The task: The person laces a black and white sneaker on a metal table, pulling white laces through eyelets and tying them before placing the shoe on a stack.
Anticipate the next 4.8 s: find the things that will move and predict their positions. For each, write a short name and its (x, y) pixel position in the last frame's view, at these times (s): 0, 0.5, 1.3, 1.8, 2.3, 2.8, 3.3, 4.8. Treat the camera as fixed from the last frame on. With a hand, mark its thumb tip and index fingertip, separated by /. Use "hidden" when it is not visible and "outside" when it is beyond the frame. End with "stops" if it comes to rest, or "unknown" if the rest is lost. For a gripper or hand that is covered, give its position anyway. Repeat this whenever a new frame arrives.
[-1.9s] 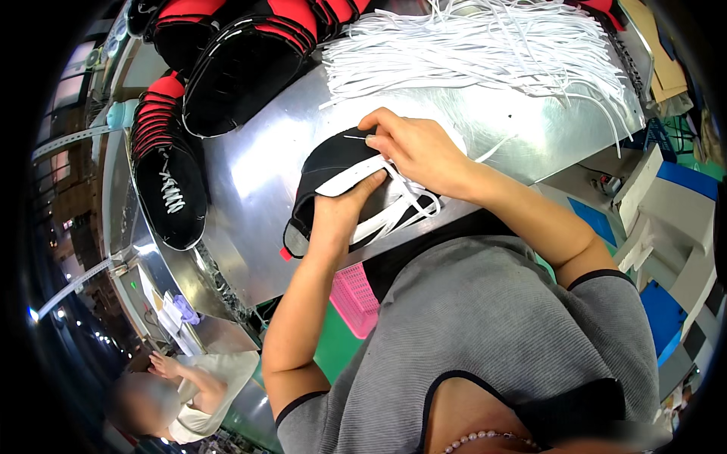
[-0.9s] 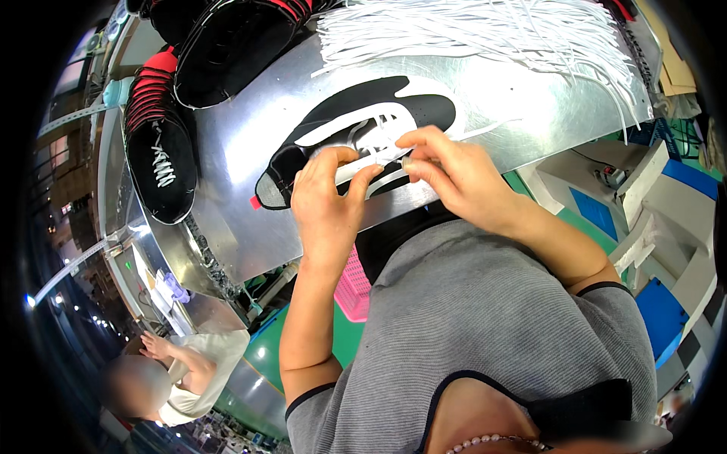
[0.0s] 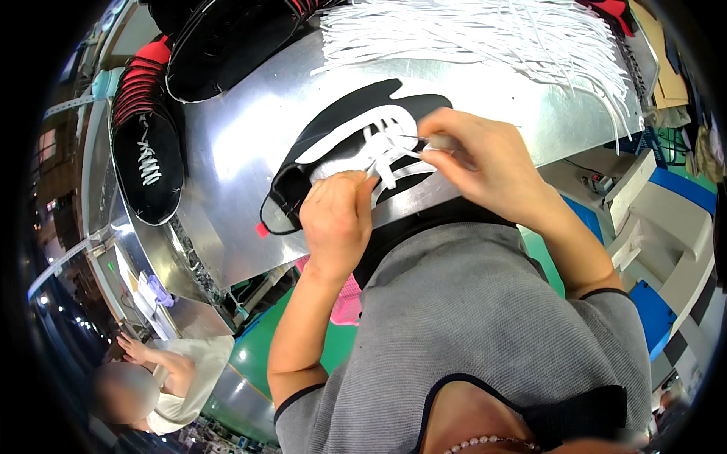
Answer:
black and white sneaker upper: (354, 148) (360, 155) (340, 162) (344, 155) (350, 144) (328, 132) (339, 121) (345, 146)
white shoelace: (386, 148) (381, 150) (371, 169) (371, 173) (376, 140) (358, 130) (384, 140) (372, 134)
small lacing awl: (438, 142) (407, 35) (385, 148) (406, 144) (425, 140) (459, 234) (435, 224) hidden
left hand: (373, 180)/(363, 180) (380, 195)/(369, 194) (359, 164)/(331, 153) (345, 162)/(322, 140) (334, 169)/(311, 138) (348, 147)/(335, 145) (363, 150)/(354, 134) (382, 168)/(372, 166)
right hand: (423, 163)/(424, 148) (359, 104)/(337, 83) (381, 154)/(385, 144) (366, 155)/(364, 137) (415, 153)/(425, 132) (448, 248)/(447, 237) (416, 236)/(410, 228) (392, 156)/(401, 138)

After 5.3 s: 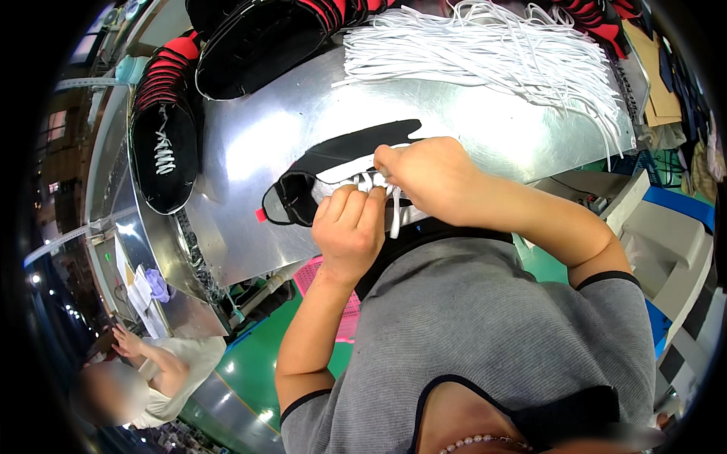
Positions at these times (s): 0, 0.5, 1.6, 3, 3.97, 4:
black and white sneaker upper: (352, 173) (371, 169) (355, 175) (363, 171) (362, 161) (361, 161)
white shoelace: (386, 187) (401, 171) (388, 181) (378, 175) (383, 159) (383, 158)
small lacing awl: hidden hidden (408, 155) hidden (423, 187) (418, 187)
left hand: (376, 196)/(379, 191) (389, 200)/(387, 193) (374, 173)/(343, 154) (374, 182)/(346, 148) (373, 204)/(349, 173) (376, 205)/(359, 178)

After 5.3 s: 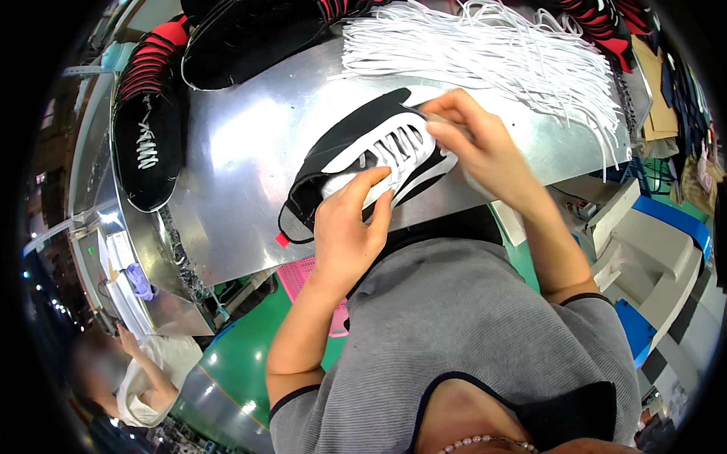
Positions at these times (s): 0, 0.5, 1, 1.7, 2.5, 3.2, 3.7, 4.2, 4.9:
black and white sneaker upper: (366, 161) (361, 182) (179, 190) (160, 120) (147, 117) stops
black and white sneaker upper: hidden hidden hidden hidden hidden hidden (225, 157) (306, 171) (306, 171)
white shoelace: (395, 150) (394, 174) (248, 134) (157, 121) (151, 120) stops
white shoelace: hidden hidden hidden hidden hidden (492, 159) (418, 143) (441, 146) (395, 135)
small lacing awl: (445, 125) (421, 137) (384, 79) (385, 84) (387, 91) (409, 226) (456, 119) (497, 128) (422, 131)
stack of black and red shoe uppers: hidden outside outside outside outside (242, 82) stops
left hand: (390, 194)/(384, 178) (349, 257)/(306, 243) (189, 167)/(170, 167) (183, 60)/(155, 64) unknown
right hand: (432, 124)/(432, 118) (404, 143)/(406, 122) (379, 89)/(382, 74) (401, 91)/(401, 84) (393, 91)/(393, 85) (375, 251)/(369, 234) (439, 125)/(433, 129) (483, 135)/(478, 141) (408, 141)/(412, 131)

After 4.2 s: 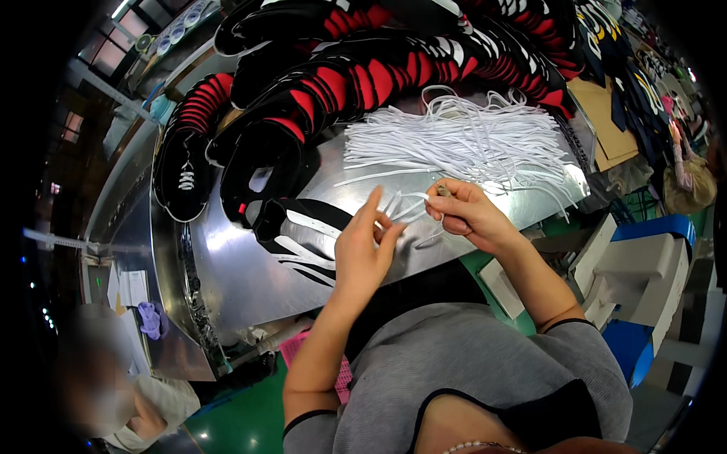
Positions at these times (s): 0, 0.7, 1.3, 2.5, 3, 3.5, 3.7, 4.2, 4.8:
black and white sneaker upper: (312, 236) (312, 236) (312, 236) (330, 236) (322, 248) (320, 256) (325, 269) (321, 254) (290, 217)
white shoelace: (409, 213) (377, 210) (290, 290) (378, 250) (375, 262) (374, 262) (376, 272) (371, 264) (328, 240)
small lacing awl: (443, 192) (395, 205) hidden (384, 228) (389, 239) (371, 241) (374, 225) (381, 187) (374, 262)
left hand: (395, 226)/(384, 197) (378, 188)/(377, 191) (296, 267)/(289, 255) (344, 227)/(364, 224) (348, 242)/(352, 235) (353, 250)/(350, 239) (355, 253)/(350, 240) (338, 259)/(326, 247) (292, 255)/(285, 247)
right hand: (433, 199)/(431, 204) (385, 212)/(389, 205) (335, 281)/(331, 270) (368, 235)/(370, 238) (378, 241)/(378, 224) (368, 240)/(373, 233) (353, 241)/(359, 225) (356, 205)/(367, 191) (371, 270)/(372, 264)

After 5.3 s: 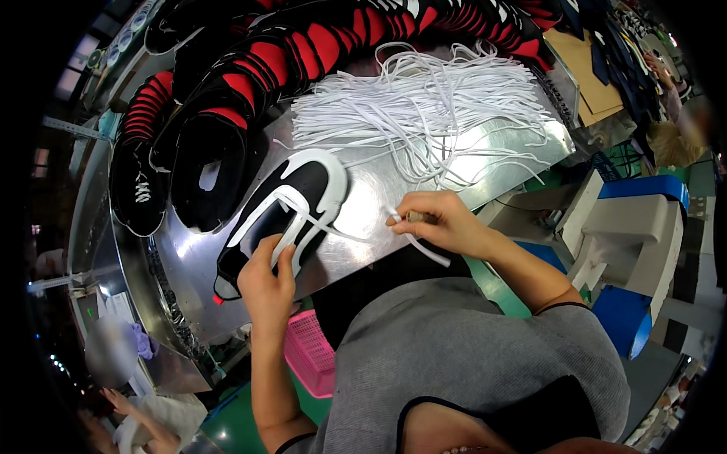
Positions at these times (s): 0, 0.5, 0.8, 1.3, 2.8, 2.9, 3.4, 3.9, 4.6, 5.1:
black and white sneaker upper: (284, 221) (290, 238) (290, 243) (297, 233) (271, 255) (274, 256) (275, 258) (280, 245) (274, 247) (274, 247)
white shoelace: (346, 235) (342, 238) (325, 224) (320, 215) (319, 260) (325, 260) (292, 274) (251, 270) (280, 240) (290, 220)
small lacing awl: (418, 216) (348, 204) (333, 188) (352, 233) (356, 187) (354, 189) (348, 199) (357, 183) (334, 214) (351, 189)
left hand: (290, 247)/(282, 240) (314, 259)/(308, 245) (330, 238)/(319, 236) (325, 225)/(315, 237) (290, 250)/(288, 238) (300, 257)/(301, 250) (246, 271)/(245, 273) (181, 327)/(182, 325) (255, 264)/(257, 263) (272, 243)/(269, 240)
right hand: (397, 231)/(395, 222) (326, 221)/(322, 218) (306, 201)/(308, 194) (351, 232)/(356, 229) (328, 207)/(345, 182) (328, 211)/(344, 187) (322, 222)/(332, 201) (332, 197)/(348, 186) (314, 224)/(321, 223) (321, 199)/(313, 196)

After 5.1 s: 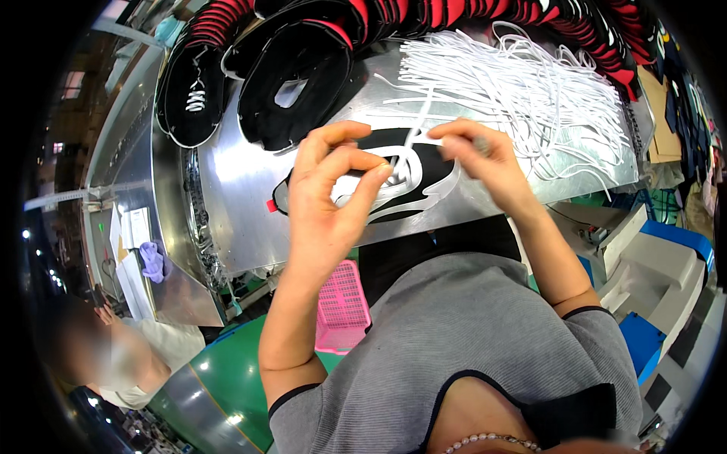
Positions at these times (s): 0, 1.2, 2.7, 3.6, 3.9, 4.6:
black and white sneaker upper: (369, 176) (369, 183) (382, 171) (378, 168) (384, 172) (379, 184)
white shoelace: (407, 153) (406, 165) (389, 168) (402, 156) (415, 165) (416, 178)
small lacing awl: (477, 144) (428, 165) hidden hidden (458, 172) (413, 141)
left hand: (384, 172)/(380, 168) (387, 170)/(383, 168) (351, 219)/(349, 209) (403, 194)/(392, 185) (399, 199)/(394, 193) (408, 203)/(382, 171)
right hand: (443, 143)/(431, 138) (416, 169)/(424, 163) (410, 119)/(412, 104) (409, 189)/(414, 170) (450, 181)/(450, 171) (394, 150)/(390, 143)

